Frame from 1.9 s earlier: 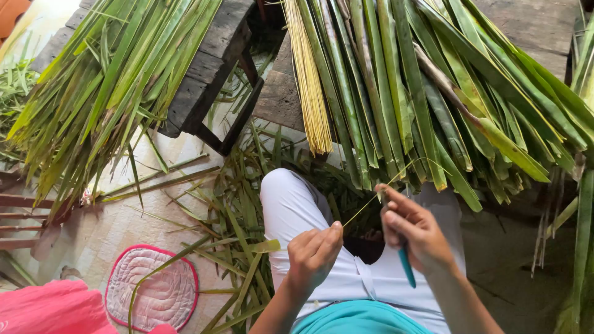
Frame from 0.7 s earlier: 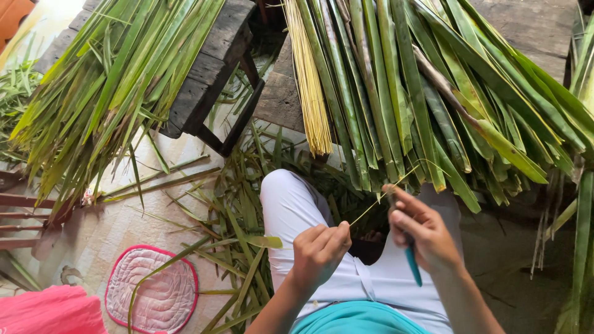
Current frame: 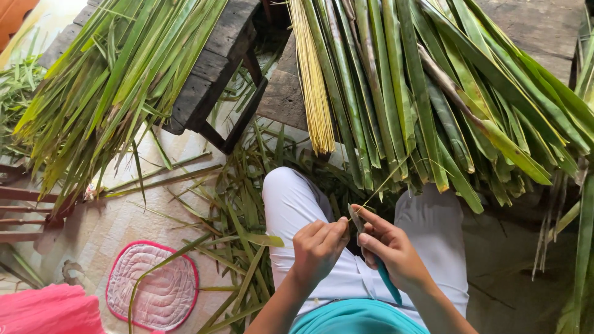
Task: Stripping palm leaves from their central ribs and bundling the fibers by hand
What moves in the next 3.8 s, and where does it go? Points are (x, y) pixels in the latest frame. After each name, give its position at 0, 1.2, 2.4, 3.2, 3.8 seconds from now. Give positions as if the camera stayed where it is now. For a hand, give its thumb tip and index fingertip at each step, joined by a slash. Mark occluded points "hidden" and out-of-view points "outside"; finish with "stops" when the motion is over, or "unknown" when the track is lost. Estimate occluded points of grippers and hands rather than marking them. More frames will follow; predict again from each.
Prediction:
small knife with teal handle: (377, 261) (378, 262) (421, 240) (376, 257) (376, 258)
left hand: (351, 226)/(345, 221) (354, 222)/(349, 218) (333, 219)/(336, 225) (346, 221)/(346, 220) (347, 223)/(344, 228)
right hand: (360, 237)/(353, 205) (362, 242)/(354, 212) (415, 207)/(413, 173) (358, 237)/(353, 208) (357, 239)/(349, 210)

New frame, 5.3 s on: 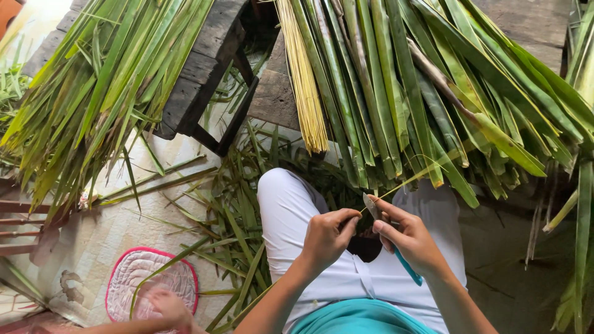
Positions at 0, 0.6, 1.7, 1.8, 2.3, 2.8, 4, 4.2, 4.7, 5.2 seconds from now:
small knife with teal handle: (394, 245) (411, 233) (397, 239) (414, 225) (381, 258) (402, 241) (389, 249) (408, 236) (391, 250) (383, 258)
green palm leaflet with thin rib: (360, 212) (350, 224) (337, 230) (336, 233) (335, 220) (339, 230) (348, 219) stops
left hand: (356, 219)/(361, 216) (343, 230)/(352, 233) (330, 237)/(338, 240) (327, 242)/(334, 246) (333, 226)/(338, 232) (335, 236)/(341, 242) (340, 230)/(347, 212) (334, 234)/(341, 216) (347, 229)/(357, 243) (344, 230)/(350, 243)
right hand: (375, 225)/(369, 194) (395, 202)/(387, 175) (377, 212)/(363, 186) (396, 191)/(383, 166) (363, 236)/(349, 207) (382, 215)/(367, 188) (372, 228)/(359, 201) (393, 206)/(380, 178) (372, 227)/(358, 203) (364, 240)/(349, 212)

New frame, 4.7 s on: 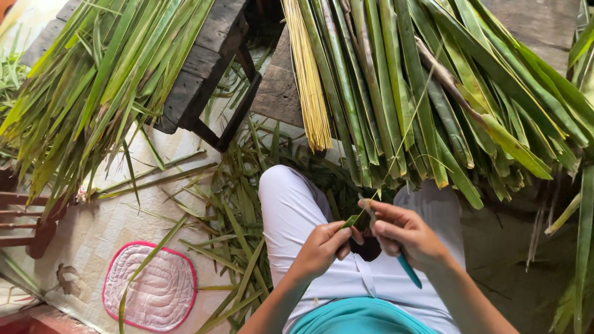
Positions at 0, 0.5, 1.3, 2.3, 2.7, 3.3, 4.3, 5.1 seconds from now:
small knife with teal handle: (394, 250) (387, 258) (416, 236) (380, 261) (376, 258) (379, 250) (382, 247) (377, 261)
green palm leaflet with thin rib: (352, 220) (349, 221) (342, 227) (353, 209) (361, 209) (370, 207) (337, 213) (345, 220)
left hand: (351, 228)/(361, 242) (348, 229)/(353, 242) (334, 236)/(339, 228) (344, 225)/(341, 228) (342, 221)/(345, 220) (346, 220)/(348, 199) (327, 234)/(338, 215) (343, 226)/(348, 240)
right hand: (377, 227)/(362, 202) (368, 239)/(353, 211) (401, 202)/(389, 174) (359, 240)/(349, 204) (358, 233)/(349, 203) (361, 228)/(354, 200) (363, 227)/(358, 193) (359, 244)/(348, 214)

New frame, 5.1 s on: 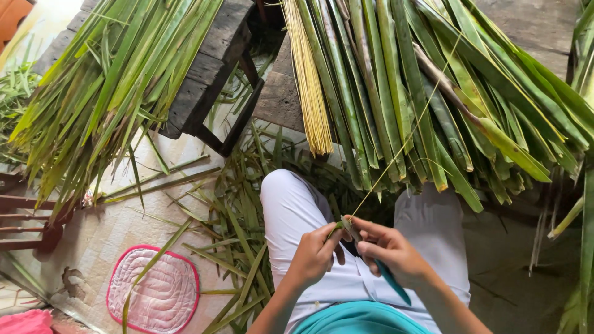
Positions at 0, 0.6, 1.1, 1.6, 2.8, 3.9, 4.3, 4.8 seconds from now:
small knife with teal handle: (378, 263) (383, 264) (404, 244) (415, 238) (420, 232) (407, 237) (386, 255) (383, 263)
green palm leaflet with thin rib: (345, 223) (342, 232) (345, 230) (339, 231) (340, 238) (339, 232) (353, 214) (355, 205)
left hand: (343, 229)/(349, 243) (339, 240)/(341, 256) (344, 238)/(346, 253) (328, 246)/(330, 242) (333, 247)/(341, 248) (334, 243)/(336, 253) (351, 236)/(359, 230) (335, 236)/(346, 235)
right hand: (359, 247)/(348, 217) (363, 249)/(348, 219) (388, 222)/(374, 192) (402, 206)/(391, 175) (408, 199)/(399, 167) (391, 206)/(379, 179) (368, 228)/(358, 202) (362, 245)/(355, 204)

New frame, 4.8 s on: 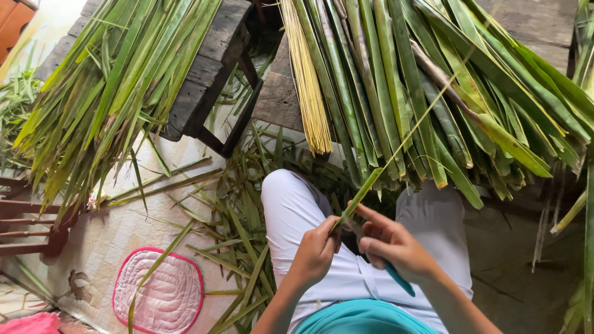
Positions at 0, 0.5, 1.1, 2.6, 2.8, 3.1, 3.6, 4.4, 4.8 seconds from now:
small knife with teal handle: (382, 262) (376, 264) (380, 262) (382, 242) (375, 250) (385, 248) (405, 237) (378, 263) (390, 259)
green palm leaflet with thin rib: (355, 204) (372, 199) (367, 199) (348, 197) (352, 199) (349, 204) (352, 213) (350, 211) (351, 217)
left hand: (334, 235)/(345, 234) (338, 225)/(341, 218) (344, 229)/(350, 225) (328, 231)/(336, 208) (335, 229)/(345, 209) (334, 227)/(343, 222) (335, 237)/(345, 235) (340, 229)/(344, 230) (337, 236)/(345, 246)
right hand: (362, 244)/(354, 203) (356, 242)/(348, 205) (361, 238)/(351, 208) (361, 224)/(357, 189) (358, 229)/(350, 201) (364, 227)/(353, 198) (389, 204)/(380, 173) (358, 243)/(344, 216) (368, 236)/(355, 205)

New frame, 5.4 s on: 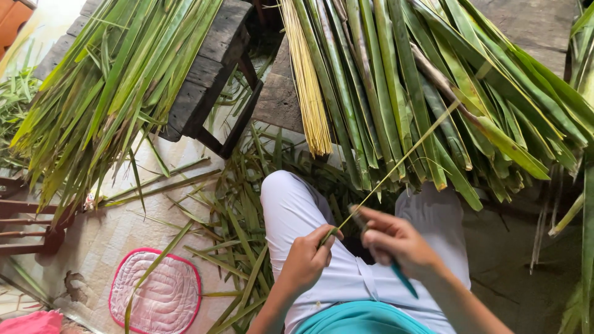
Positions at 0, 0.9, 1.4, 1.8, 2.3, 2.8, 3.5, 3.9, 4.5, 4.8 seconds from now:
small knife with teal handle: (389, 259) (416, 235) (416, 237) (392, 257) (396, 248) (398, 242) (375, 267) (376, 263) (375, 249) (381, 242)
green palm leaflet with thin rib: (351, 215) (355, 213) (358, 216) (355, 212) (351, 209) (355, 209) (373, 197) (375, 198) (382, 192) (375, 194)
left hand: (334, 238)/(342, 241) (332, 240)/(338, 234) (339, 238)/(340, 253) (335, 238)/(338, 235) (323, 240)/(332, 218) (337, 243)/(346, 220) (341, 231)/(344, 227) (339, 235)/(342, 234) (346, 228)/(348, 216) (338, 238)/(347, 214)
right hand: (366, 239)/(354, 209) (403, 200)/(394, 167) (403, 205)/(392, 174) (372, 232)/(359, 203) (379, 219)/(368, 189) (382, 212)/(372, 182) (354, 246)/(345, 207) (357, 238)/(346, 208) (357, 230)/(351, 203) (364, 218)/(356, 199)

